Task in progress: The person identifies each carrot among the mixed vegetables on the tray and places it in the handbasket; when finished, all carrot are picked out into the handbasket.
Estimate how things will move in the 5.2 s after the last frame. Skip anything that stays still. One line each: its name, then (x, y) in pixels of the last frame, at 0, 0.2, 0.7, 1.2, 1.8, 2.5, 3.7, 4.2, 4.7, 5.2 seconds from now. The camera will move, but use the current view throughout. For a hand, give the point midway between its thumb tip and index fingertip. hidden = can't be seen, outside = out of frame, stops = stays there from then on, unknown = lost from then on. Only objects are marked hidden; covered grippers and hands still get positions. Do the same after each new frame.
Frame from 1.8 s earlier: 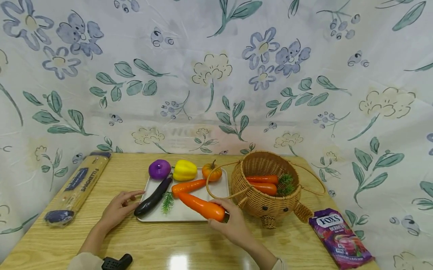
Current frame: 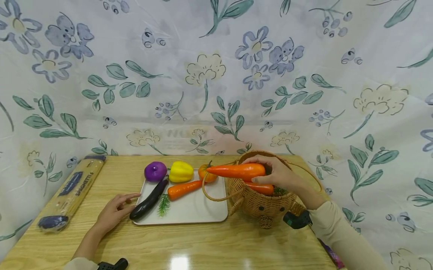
orange carrot with green leaves: (239, 171) (246, 168) (260, 164) (266, 164) (263, 164) (256, 168) stops
right hand: (242, 173) (249, 171) (262, 166) (269, 165) (264, 164) (255, 168) (255, 171) (252, 168) (237, 161) (183, 188)

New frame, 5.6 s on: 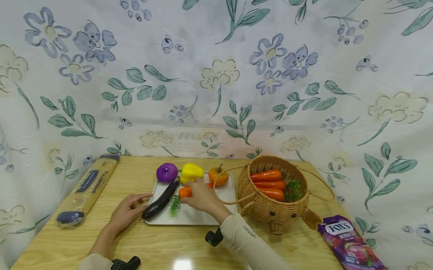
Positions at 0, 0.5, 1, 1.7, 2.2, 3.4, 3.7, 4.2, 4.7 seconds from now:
orange carrot with green leaves: (191, 191) (192, 193) (195, 201) (199, 202) (200, 201) (196, 204) (192, 205) (190, 202) (191, 201)
right hand: (178, 193) (176, 196) (179, 207) (186, 201) (193, 204) (194, 211) (191, 210) (190, 206) (195, 204)

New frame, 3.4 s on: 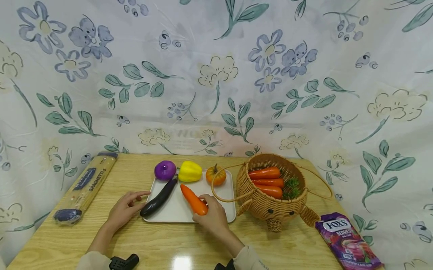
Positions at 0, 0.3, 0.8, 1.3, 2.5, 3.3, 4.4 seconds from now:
orange carrot with green leaves: (194, 202) (190, 202) (188, 199) (190, 198) (240, 172) (274, 167) (265, 175)
right hand: (192, 208) (189, 207) (188, 204) (193, 202) (242, 174) (274, 168) (260, 175)

